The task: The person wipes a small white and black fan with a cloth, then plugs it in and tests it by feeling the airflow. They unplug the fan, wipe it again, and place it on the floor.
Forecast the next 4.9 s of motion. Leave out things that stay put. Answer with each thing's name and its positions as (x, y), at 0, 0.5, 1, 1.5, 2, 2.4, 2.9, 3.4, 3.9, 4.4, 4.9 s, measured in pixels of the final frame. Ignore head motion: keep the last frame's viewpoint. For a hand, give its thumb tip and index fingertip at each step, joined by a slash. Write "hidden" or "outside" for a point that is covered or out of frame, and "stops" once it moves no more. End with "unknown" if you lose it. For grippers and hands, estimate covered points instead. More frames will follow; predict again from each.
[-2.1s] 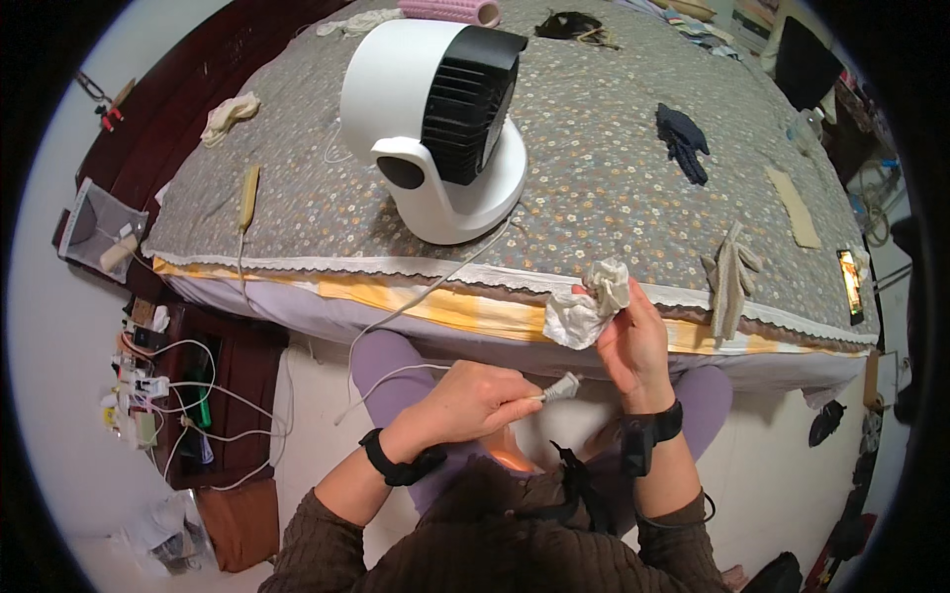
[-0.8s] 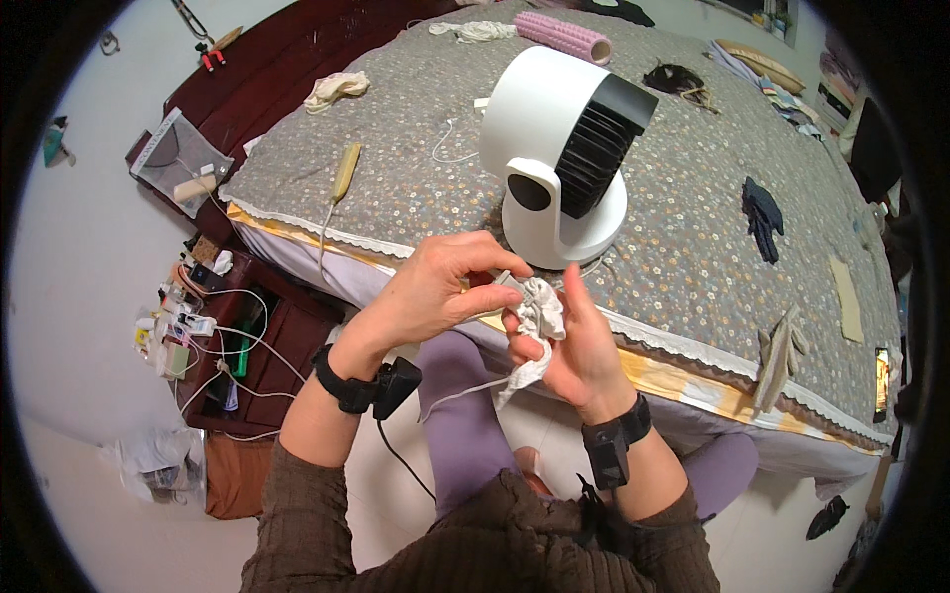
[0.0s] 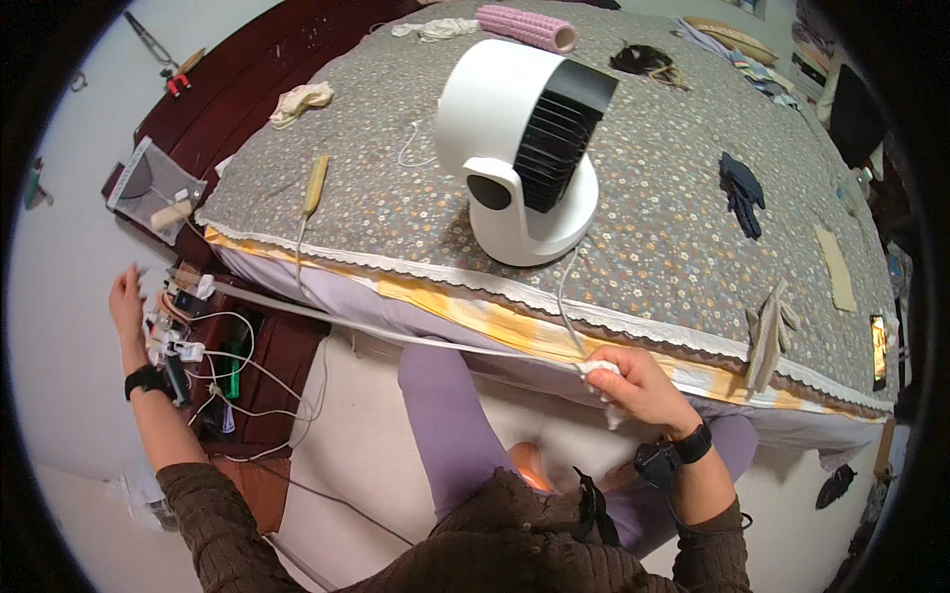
white and black fan: (524, 148) (524, 148) (524, 148) (524, 148) (524, 148) (521, 139) (503, 145) (470, 157) (285, 302) (244, 386) (263, 416)
white wiping cloth: (600, 377) (589, 397) (508, 312) (565, 280) (608, 139) (573, 193) (576, 153) (449, 263) (463, 221) (334, 290) (240, 286)
fan power cord with plug: (408, 339) (552, 379) (469, 306) (421, 229) (404, 289) (516, 362) (514, 364) (490, 422) (442, 535) (401, 536) (428, 577)
left hand: (132, 266)/(138, 274) (535, 418)/(540, 370) (452, 317)/(421, 301) (252, 198)/(236, 218) (329, 177)/(338, 177) (502, 229)/(438, 182) (464, 230)/(452, 213) (378, 225)/(408, 223) (210, 403)/(263, 386) (209, 482)/(242, 441) (229, 525)/(250, 460)
right hand: (589, 375)/(588, 387) (579, 409)/(577, 401) (511, 332)/(506, 317) (569, 266)/(565, 255) (625, 130)/(621, 126) (555, 240)/(550, 229) (586, 170)/(586, 170) (468, 328)/(460, 321) (480, 251)/(472, 241) (360, 320)/(332, 295) (293, 322)/(264, 305)

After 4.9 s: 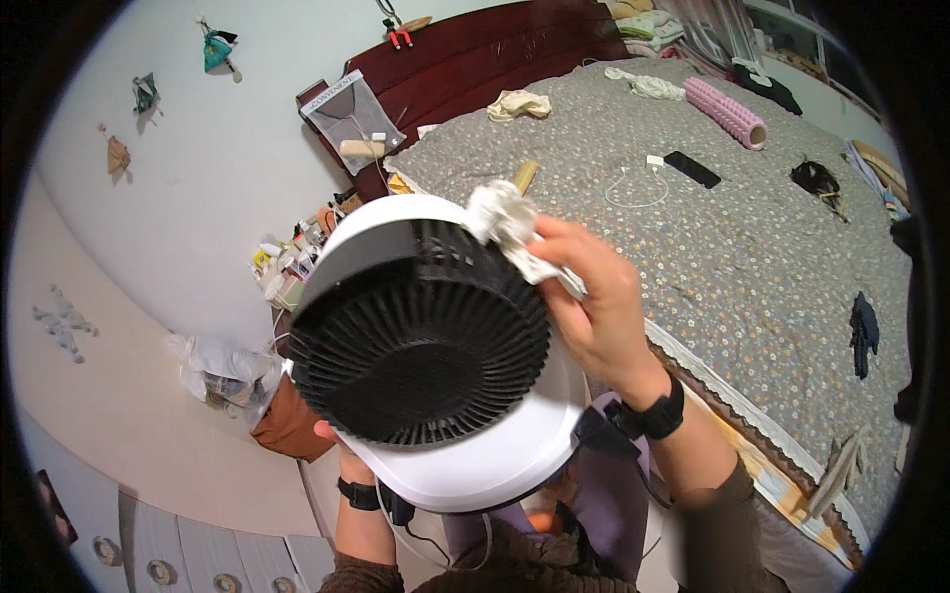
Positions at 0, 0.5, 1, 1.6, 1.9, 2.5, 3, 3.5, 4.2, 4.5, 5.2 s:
white and black fan: (433, 348) (477, 347) (466, 360) (429, 339) (431, 343) (417, 335) (421, 334) (422, 333) (414, 338) stops
white wiping cloth: (508, 225) (632, 363) (558, 277) (498, 287) (464, 315) (480, 333) (425, 310) (451, 311) (434, 378) (410, 330) (451, 341)
fan power cord with plug: (475, 563) (507, 556) (516, 540) (444, 498) (446, 485) (446, 465) (442, 462) (447, 464) (448, 486) (442, 492) (446, 520)
left hand: (315, 427)/(369, 384) (350, 411)/(401, 363) (374, 406)/(408, 408) (412, 385)/(425, 371) (439, 396)/(432, 378) (438, 391)/(423, 374) (448, 394)/(429, 376) (443, 385)/(429, 370) (400, 377)/(416, 372) (394, 380)/(417, 377) (354, 382)/(384, 390)
right hand: (536, 279)/(528, 250) (613, 407)/(613, 401) (563, 301)/(552, 285) (489, 316)/(490, 302) (459, 336)/(456, 326) (488, 339)/(481, 330) (427, 329)/(421, 322) (464, 326)/(452, 302) (446, 396)/(429, 388) (433, 321)/(410, 314) (461, 337)/(455, 330)

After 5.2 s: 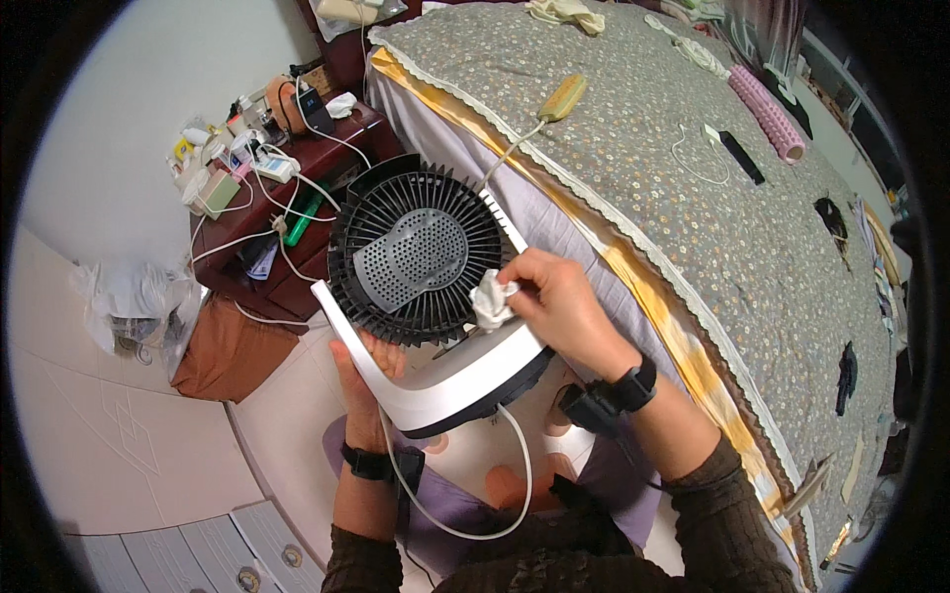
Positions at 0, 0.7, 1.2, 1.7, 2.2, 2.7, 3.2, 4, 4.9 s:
white and black fan: (427, 289) (424, 293) (442, 295) (433, 278) (403, 307) (406, 304) (417, 292) (417, 333) (416, 315)
white wiping cloth: (493, 301) (543, 229) (583, 260) (436, 324) (585, 275) (553, 301) (525, 318) (539, 324) (504, 334)
fan power cord with plug: (478, 537) (469, 539) (467, 526) (477, 491) (495, 427) (509, 336) (508, 312) (494, 314) (425, 319)
left hand: (320, 344)/(364, 353) (311, 353)/(359, 354) (342, 354)/(377, 354) (400, 338)/(407, 324) (427, 316)/(418, 321) (438, 298)/(435, 316) (466, 304)/(459, 304) (470, 335)/(464, 345) (489, 304)/(491, 280)
right hand: (508, 296)/(501, 285) (570, 232)/(565, 221) (596, 244)/(595, 231) (449, 343)/(448, 326) (588, 281)/(587, 265) (557, 305)/(557, 287) (530, 328)/(528, 310) (541, 335)/(533, 314) (488, 296)/(480, 304)

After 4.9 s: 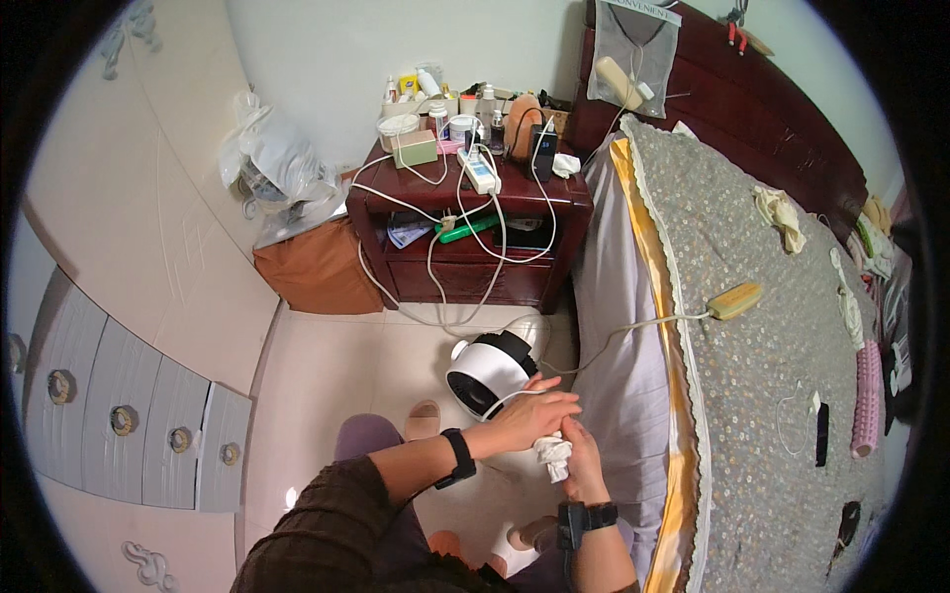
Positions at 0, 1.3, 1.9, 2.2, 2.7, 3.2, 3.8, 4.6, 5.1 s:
white wiping cloth: (554, 454) (597, 409) (630, 345) (668, 379) (684, 412) (684, 417) (685, 418) (689, 402) (714, 383)
fan power cord with plug: (508, 397) (595, 331) (525, 242) (554, 245) (552, 203) (547, 196) (554, 196) (574, 234) (574, 234)
left hand: (564, 425)/(580, 409) (530, 342)/(534, 328) (383, 203)/(375, 207) (437, 129)/(436, 136) (464, 159)/(466, 154) (470, 158)/(472, 158) (479, 164)/(476, 161) (439, 231)/(439, 228) (412, 370)/(412, 371)
right hand: (567, 418)/(555, 418) (625, 361)/(624, 366) (664, 331)/(671, 318) (704, 369)/(704, 358) (716, 399)/(714, 395) (718, 405)/(714, 401) (719, 405)/(715, 402) (721, 387)/(717, 382) (735, 371)/(732, 366)

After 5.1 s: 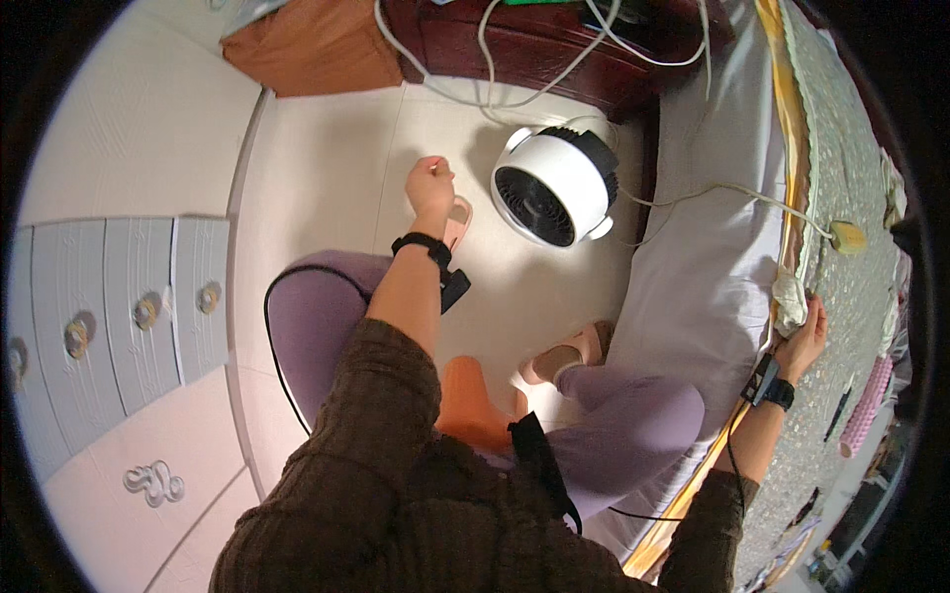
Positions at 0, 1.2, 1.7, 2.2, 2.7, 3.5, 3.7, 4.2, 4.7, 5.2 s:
white and black fan: (554, 185) (554, 185) (554, 185) (554, 185) (554, 185) (569, 197) (563, 189) (552, 179) (531, 171) (524, 164)
white wiping cloth: (790, 298) (704, 290) (718, 291) (732, 274) (651, 285) (575, 269) (571, 264) (575, 251) (566, 241) (562, 236)
left hand: (441, 160)/(440, 162) (368, 1)/(354, 20) (448, 207)/(445, 214) (430, 132)/(424, 132) (355, 68)/(349, 70) (508, 146)/(513, 157) (503, 139)/(499, 157) (486, 170)/(478, 172) (469, 172)/(460, 169) (480, 205)/(479, 185)
right hand: (814, 303)/(811, 293) (742, 274)/(734, 263) (745, 267)/(735, 260) (753, 246)/(742, 241) (671, 255)/(666, 254) (585, 240)/(610, 226) (580, 236)/(604, 221) (577, 218)/(600, 209) (562, 206)/(584, 201) (556, 201)/(578, 199)

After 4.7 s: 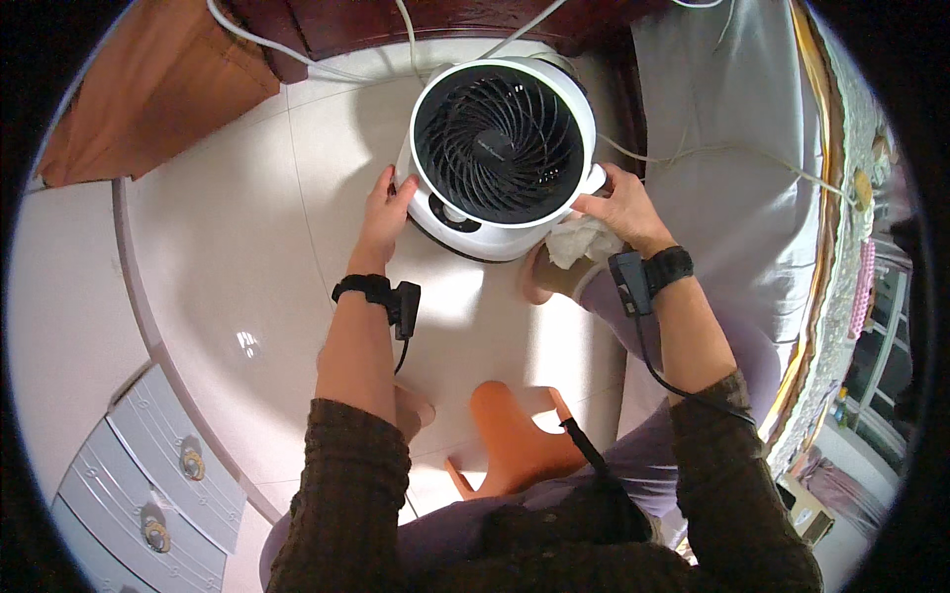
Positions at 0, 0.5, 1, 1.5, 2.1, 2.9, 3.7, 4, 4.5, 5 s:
white and black fan: (499, 153) (492, 148) (485, 149) (489, 148) (483, 147) (473, 147) (473, 144) (471, 145) (472, 145) (463, 151)
white wiping cloth: (580, 242) (575, 237) (574, 238) (571, 237) (554, 245) stops
left hand: (415, 176)/(395, 169) (447, 217)/(436, 191) (466, 217)/(441, 182) (467, 218)/(439, 180) (434, 131)/(372, 100) (412, 143)/(369, 118) (440, 209)/(405, 193) (440, 201)/(410, 182) (443, 208)/(422, 181) (439, 203)/(404, 186)
right hand: (569, 202)/(583, 179) (561, 198)/(576, 179) (558, 203)/(574, 176) (556, 201)/(572, 178) (537, 214)/(562, 183) (531, 214)/(558, 184) stops

